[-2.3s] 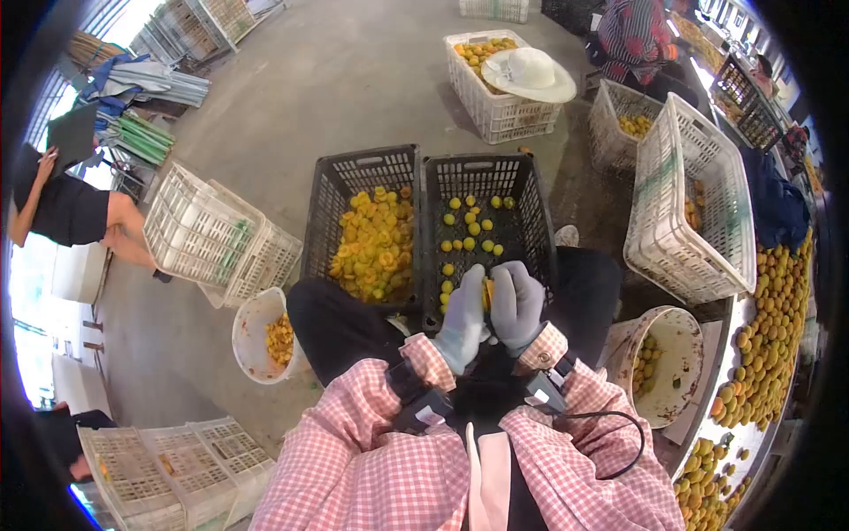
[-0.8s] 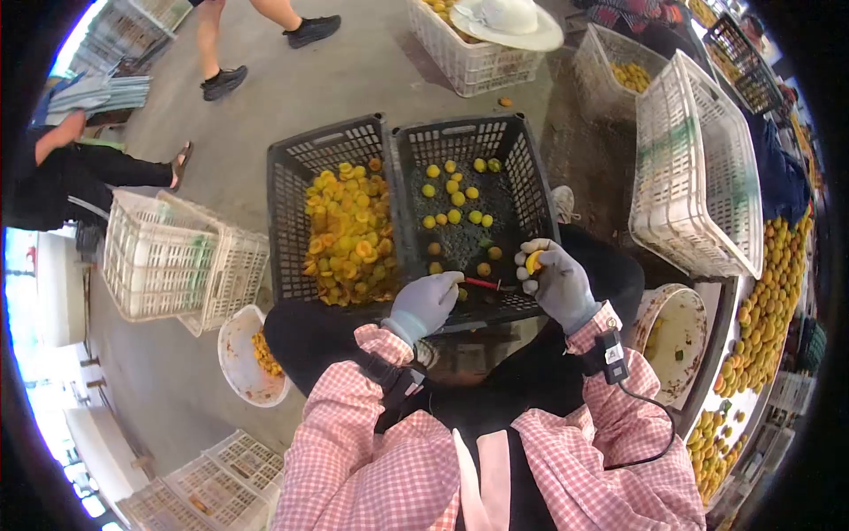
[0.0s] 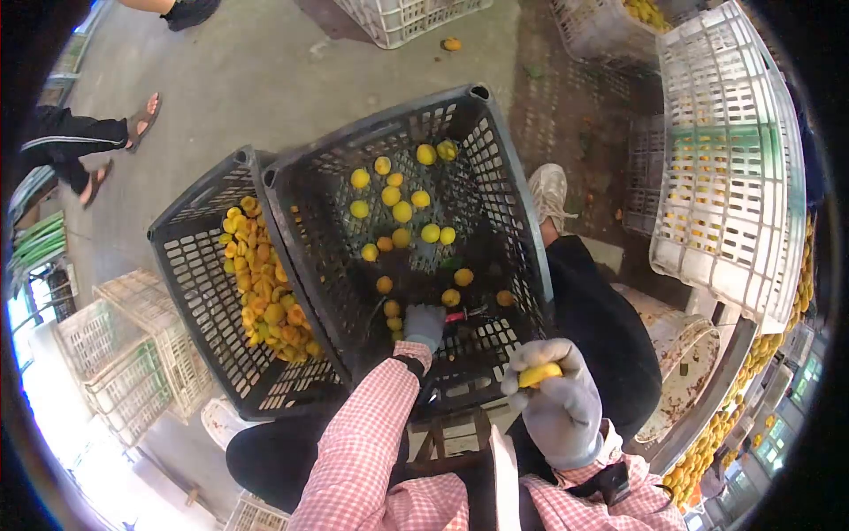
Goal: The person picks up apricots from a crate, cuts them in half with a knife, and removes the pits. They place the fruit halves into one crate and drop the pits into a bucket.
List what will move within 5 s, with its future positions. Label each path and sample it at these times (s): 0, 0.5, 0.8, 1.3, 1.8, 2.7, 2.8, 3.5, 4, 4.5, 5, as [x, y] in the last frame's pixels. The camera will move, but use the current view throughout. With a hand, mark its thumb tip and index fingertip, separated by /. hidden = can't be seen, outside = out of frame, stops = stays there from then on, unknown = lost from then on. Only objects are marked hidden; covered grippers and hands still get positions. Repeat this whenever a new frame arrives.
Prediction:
red-handled pitting knife: [458, 316] [454, 321] [453, 317] [443, 326] [426, 342] outside outside outside outside outside [470, 492]
yellow apricot half: [539, 374] [541, 395] [537, 411] [529, 431] [519, 421] outside outside outside outside outside [552, 484]
left hand: [436, 320]/[436, 316] [437, 323]/[432, 312] [446, 328]/[436, 316] [436, 318]/[438, 309] [437, 369]/[413, 358] outside outside outside outside outside outside
right hand: [551, 386]/[533, 358] [550, 407]/[537, 382] [551, 422]/[541, 397] [542, 432]/[532, 417] [514, 427]/[514, 412] outside outside outside outside outside [541, 484]/[533, 475]

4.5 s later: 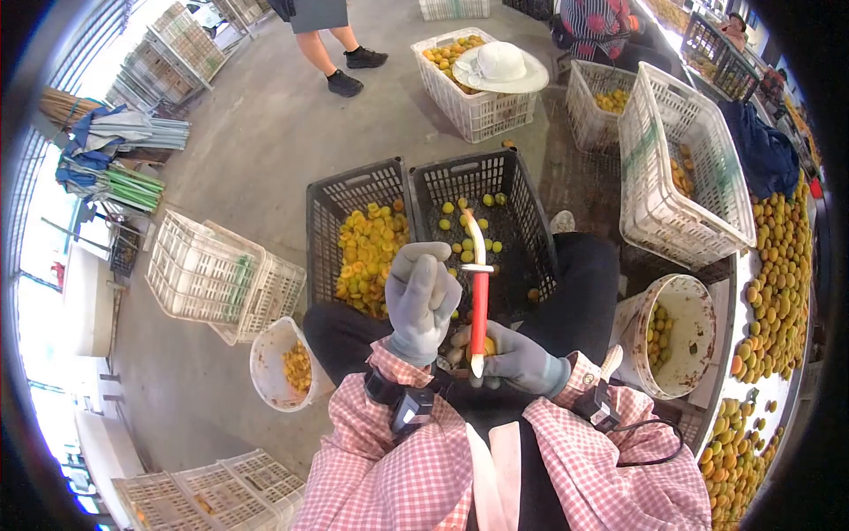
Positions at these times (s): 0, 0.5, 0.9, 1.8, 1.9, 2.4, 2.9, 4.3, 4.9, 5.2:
red-handled pitting knife: [479, 289] [502, 263] [495, 258] [448, 211] [449, 219] [438, 277] [431, 296] [399, 322] [406, 316] [399, 306]
yellow apricot half: [484, 348] [550, 255] [517, 242] [451, 216] [457, 224] [455, 308] [487, 331] [471, 355] [465, 358] [472, 354]
left hand: [426, 262]/[446, 255] [429, 263]/[440, 263] [415, 268]/[425, 273] [444, 263]/[409, 230] [439, 260]/[397, 227] [422, 266]/[441, 257] [429, 275]/[441, 262] [429, 316]/[453, 302] [440, 319]/[461, 306] [427, 302]/[452, 287]
right hand: [473, 367]/[458, 343] [539, 237]/[534, 239] [511, 259]/[509, 260] [452, 200]/[448, 206] [457, 205]/[451, 212] [460, 280]/[440, 287] [486, 298]/[472, 309] [458, 374]/[453, 347] [450, 374]/[449, 341] [455, 366]/[455, 330]

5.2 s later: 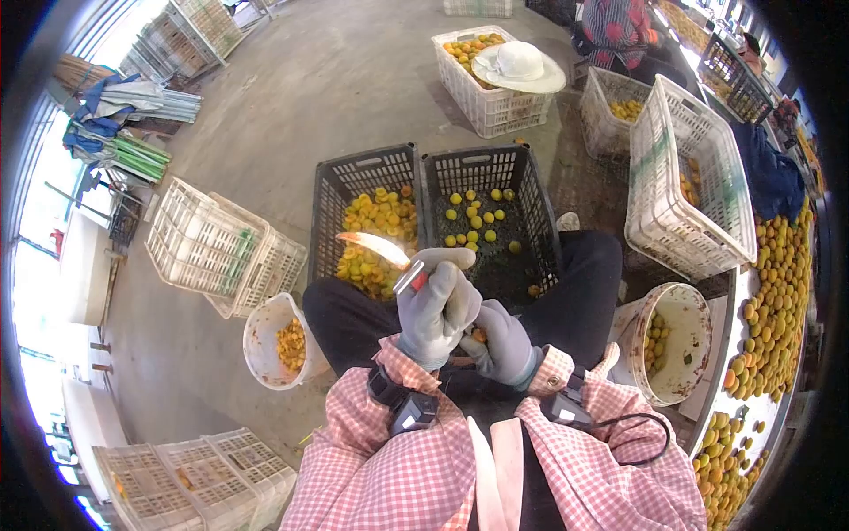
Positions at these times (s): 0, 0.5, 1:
red-handled pitting knife: [413, 275] [421, 247] [433, 294]
yellow apricot half: [478, 335] [475, 310] [448, 279]
left hand: [443, 270]/[469, 258] [441, 235]/[459, 229] [450, 281]/[445, 256]
right hand: [459, 346]/[463, 308] [474, 299]/[469, 301] [453, 272]/[429, 269]

